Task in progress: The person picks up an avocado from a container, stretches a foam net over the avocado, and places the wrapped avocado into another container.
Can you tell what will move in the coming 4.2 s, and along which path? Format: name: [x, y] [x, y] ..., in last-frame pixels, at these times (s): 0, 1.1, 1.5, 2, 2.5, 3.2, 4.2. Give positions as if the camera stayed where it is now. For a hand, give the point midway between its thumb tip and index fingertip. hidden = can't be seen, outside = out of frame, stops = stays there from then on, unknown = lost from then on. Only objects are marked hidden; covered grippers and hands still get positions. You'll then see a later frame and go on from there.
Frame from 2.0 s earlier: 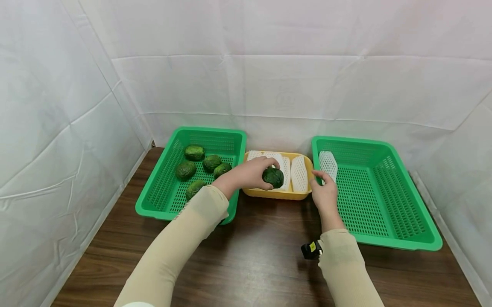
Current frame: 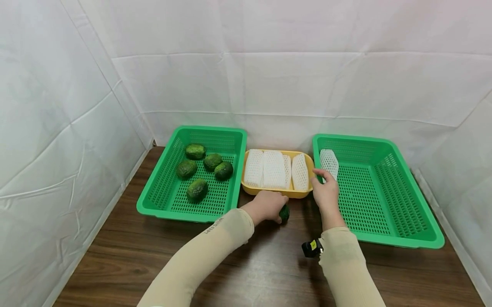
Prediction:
left hand: [284, 211] [287, 211] [286, 211] [286, 205] [262, 167] [256, 166] [257, 167]
right hand: [313, 173] [313, 173] [314, 173] [314, 172] [313, 172] [285, 169] [284, 173]

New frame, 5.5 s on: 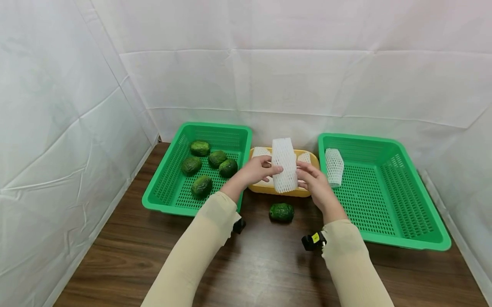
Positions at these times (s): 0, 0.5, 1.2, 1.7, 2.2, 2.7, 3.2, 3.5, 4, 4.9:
green avocado: [281, 212] [281, 212] [281, 212] [281, 212] [281, 212] [280, 211] [280, 210] [280, 210] [291, 186] [305, 150]
white foam net: [284, 165] [285, 168] [284, 170] [286, 168] [270, 164] [268, 165] [266, 170] [268, 173] stops
left hand: [282, 166] [271, 167] [279, 167] [277, 169] [277, 164] [275, 163] [273, 167] [275, 170] [277, 172] [276, 174]
right hand: [295, 165] [303, 167] [294, 166] [293, 169] [284, 182] [283, 206] [283, 207] [282, 208] [291, 183] [311, 145]

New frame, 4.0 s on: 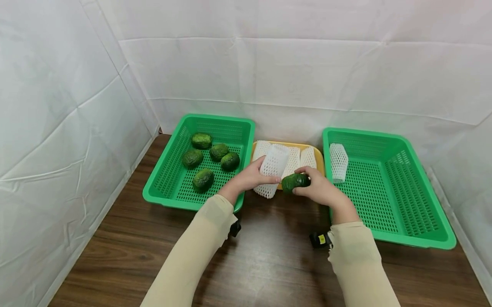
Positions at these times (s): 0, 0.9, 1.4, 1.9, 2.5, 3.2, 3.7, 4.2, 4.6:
green avocado: [295, 182] [311, 146] [297, 148] [295, 149] [291, 152] [281, 159] [276, 163] [274, 165] [271, 166]
right hand: [295, 179] [316, 140] [305, 143] [302, 144] [297, 147] [290, 153] [288, 155] [285, 157] [282, 158]

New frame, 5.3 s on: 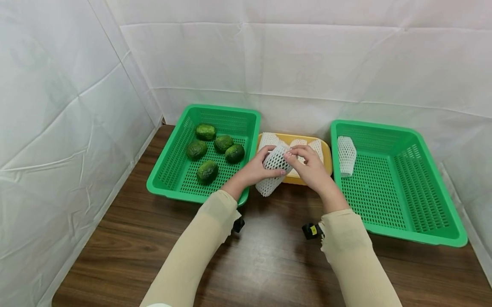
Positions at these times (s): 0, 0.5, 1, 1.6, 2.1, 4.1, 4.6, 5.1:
green avocado: [278, 161] [277, 163] [275, 163] [280, 160] [280, 159] [371, 152] [369, 153] [366, 155]
white foam net: [274, 167] [275, 168] [275, 165] [280, 161] [279, 161] [371, 152] [369, 154] [366, 156]
left hand: [283, 158] [283, 158] [277, 149] [277, 149] [280, 153] [280, 159] stops
right hand: [286, 156] [285, 158] [287, 152] [282, 159] [279, 160] [374, 147] unknown

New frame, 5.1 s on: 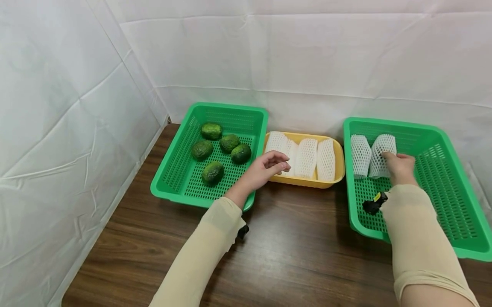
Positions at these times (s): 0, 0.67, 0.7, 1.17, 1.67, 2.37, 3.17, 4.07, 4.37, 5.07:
left hand: [288, 162] [287, 162] [287, 162] [287, 162] [288, 161] [288, 162] [295, 163] [225, 160] [227, 165] [224, 167]
right hand: [389, 154] [383, 154] [383, 154] [392, 154] [413, 123] [349, 159] [346, 167] stops

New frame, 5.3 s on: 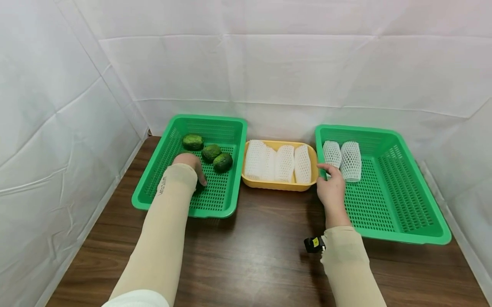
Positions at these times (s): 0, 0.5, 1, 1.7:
green avocado: [199, 183] [200, 183] [201, 177] [199, 161]
left hand: [207, 177] [205, 178] [207, 173] [214, 154]

